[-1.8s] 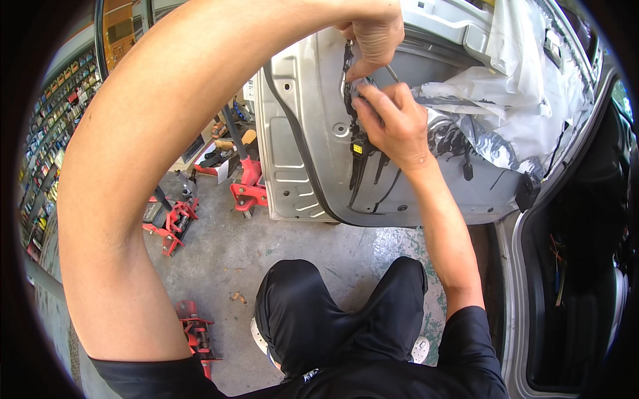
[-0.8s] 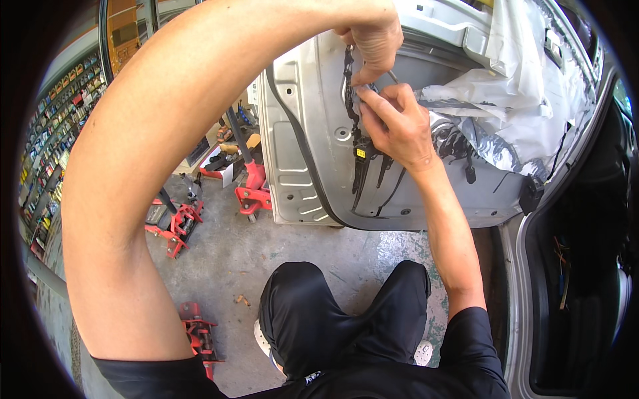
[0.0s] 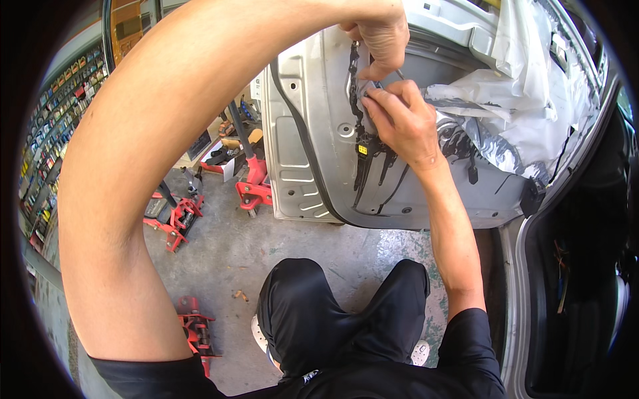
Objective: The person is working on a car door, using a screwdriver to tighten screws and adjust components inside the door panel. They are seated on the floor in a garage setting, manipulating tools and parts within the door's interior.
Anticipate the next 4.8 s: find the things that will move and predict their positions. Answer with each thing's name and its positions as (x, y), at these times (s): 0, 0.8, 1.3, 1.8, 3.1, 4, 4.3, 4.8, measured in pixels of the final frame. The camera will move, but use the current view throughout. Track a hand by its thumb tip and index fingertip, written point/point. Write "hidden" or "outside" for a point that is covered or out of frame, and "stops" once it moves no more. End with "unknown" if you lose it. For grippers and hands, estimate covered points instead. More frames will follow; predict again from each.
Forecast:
L-shaped metal Torx key: (400, 74) (404, 76) hidden hidden (248, 196) (264, 227) (258, 166) (277, 43)
translucent white plastic door liner: (512, 98) (512, 95) (511, 94) (512, 95) (492, 59) (497, 66) (499, 66) (475, 42)
left hand: (360, 82)/(358, 67) (370, 82)/(361, 70) (374, 84)/(363, 73) (380, 87)/(368, 78) (251, 197)/(249, 208) (266, 226)/(271, 231) (257, 165)/(264, 168) (265, 46)/(274, 53)
right hand: (368, 102)/(371, 90) (370, 100)/(376, 90) (366, 103)/(374, 95) (371, 101)/(373, 91) (410, 99)/(423, 120) (416, 106)/(426, 121) (419, 106)/(424, 119) (284, 58)/(290, 58)

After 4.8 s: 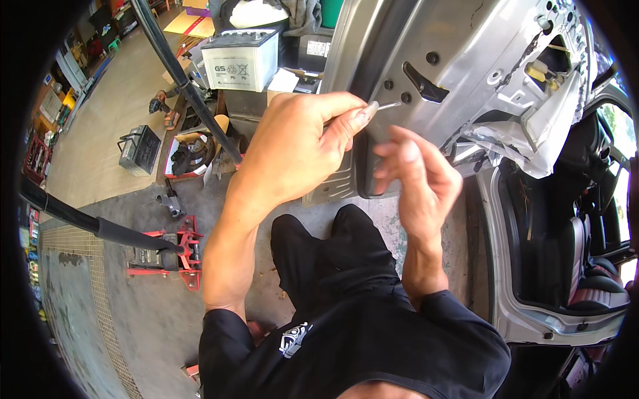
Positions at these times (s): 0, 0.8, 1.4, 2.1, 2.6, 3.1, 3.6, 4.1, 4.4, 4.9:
L-shaped metal Torx key: (377, 108) (382, 101) (382, 96) (375, 103) (353, 102) (344, 108) stops
left hand: (365, 115)/(363, 115) (364, 107)/(359, 113) (373, 99)/(364, 109) (343, 114)/(367, 91) (332, 94)/(308, 131) (319, 104)/(308, 108) (318, 135)/(314, 121) (290, 126)/(299, 103) (308, 127)/(294, 106) (309, 91)/(310, 135)
right hand: (404, 149)/(394, 132) (393, 108)/(363, 109) (399, 103)/(366, 96) (396, 103)/(371, 84) (397, 107)/(380, 90) (390, 106)/(374, 92) (383, 107)/(365, 90) (379, 109)/(360, 93) (377, 108)/(360, 98) (378, 110)/(363, 99)

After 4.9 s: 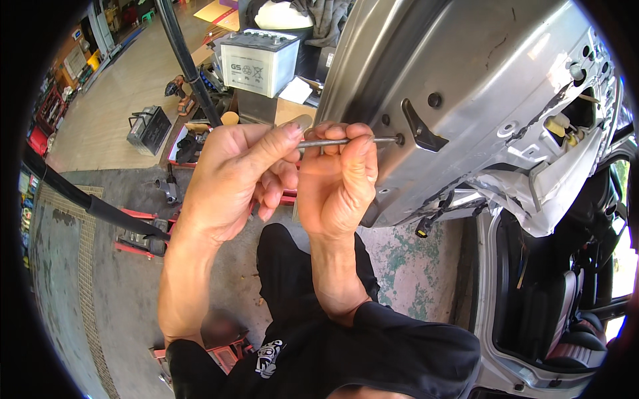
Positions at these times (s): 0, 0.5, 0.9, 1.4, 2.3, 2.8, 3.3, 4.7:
L-shaped metal Torx key: (329, 143) (333, 151) (328, 139) (336, 144) (341, 149) (336, 152) (329, 140) (331, 134)
left hand: (295, 118)/(290, 164) (309, 160)/(294, 144) (287, 139)/(290, 139) (295, 143)/(283, 183) (297, 198)/(303, 137) (313, 177)/(289, 136) (293, 115)/(283, 124) (292, 166)/(298, 123)
right hand: (369, 148)/(353, 133) (378, 154)/(361, 134) (373, 149)/(355, 127) (371, 152)/(357, 133) (378, 153)/(363, 136) (384, 150)/(370, 136) (387, 142)/(365, 129) (395, 140)/(364, 129)

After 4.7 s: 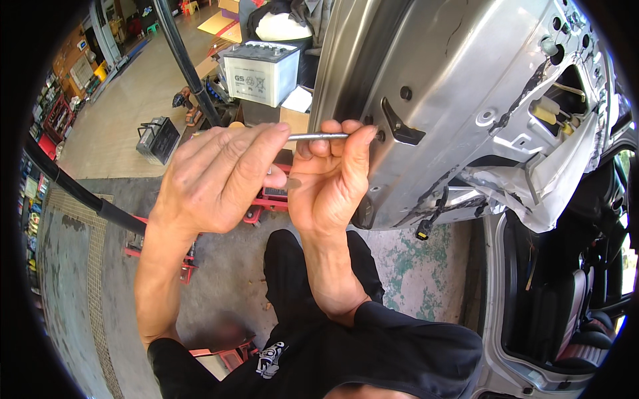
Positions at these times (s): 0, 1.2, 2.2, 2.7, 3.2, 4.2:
L-shaped metal Torx key: (316, 137) (316, 133) (304, 132) hidden hidden (359, 149)
small dark latch screw: (380, 136) (379, 137) hidden hidden hidden (395, 142)
left hand: (281, 167)/(282, 127) (266, 114)/(264, 157) (247, 125)/(259, 142) (225, 135)/(246, 127) (312, 137)/(283, 112) (377, 160)/(386, 138)
right hand: (379, 139)/(349, 131) (352, 136)/(342, 110) (293, 174)/(296, 144) (287, 166)/(279, 134) (322, 157)/(274, 121) (309, 184)/(304, 166)

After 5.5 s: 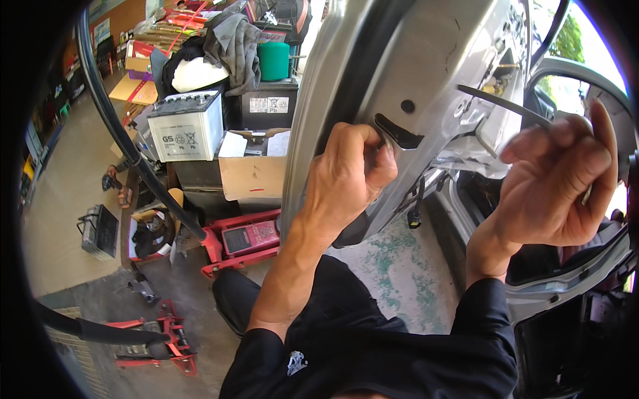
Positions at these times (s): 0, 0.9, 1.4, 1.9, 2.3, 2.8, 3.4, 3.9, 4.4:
L-shaped metal Torx key: (524, 112) (526, 110) (418, 97) (348, 112) hidden hidden hidden hidden hidden
small dark latch screw: (383, 143) (345, 180) (345, 198) (345, 213) (344, 215) (347, 222) (399, 260) (389, 249) hidden
left hand: (390, 151)/(373, 142) (331, 177)/(337, 167) (347, 213)/(365, 207) (333, 206)/(346, 195) (333, 209)/(347, 204) (334, 212)/(351, 210) (393, 248)/(408, 251) (388, 241)/(401, 243) (387, 242)/(398, 245)
right hand: (590, 174)/(588, 105) (603, 176)/(594, 97) (492, 96)/(458, 9) (336, 103)/(314, 64) (335, 105)/(281, 93) (317, 128)/(302, 104) (336, 141)/(309, 123) (344, 112)/(327, 94) (351, 145)/(304, 115)

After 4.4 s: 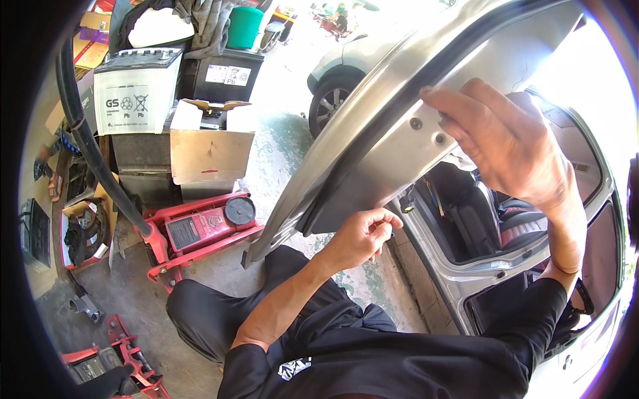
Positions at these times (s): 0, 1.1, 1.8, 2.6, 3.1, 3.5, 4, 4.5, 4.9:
L-shaped metal Torx key: hidden (509, 84) (485, 110) (470, 126) (493, 135) (512, 143) (488, 124) (467, 109) (440, 116)
right hand: (449, 130)/(432, 88) (541, 99)/(509, 38) (497, 91)/(472, 51) (449, 106)/(422, 59) (485, 69)/(447, 70) (469, 142)/(448, 111) (438, 112)/(412, 75) (457, 68)/(453, 71) (447, 95)/(423, 64)

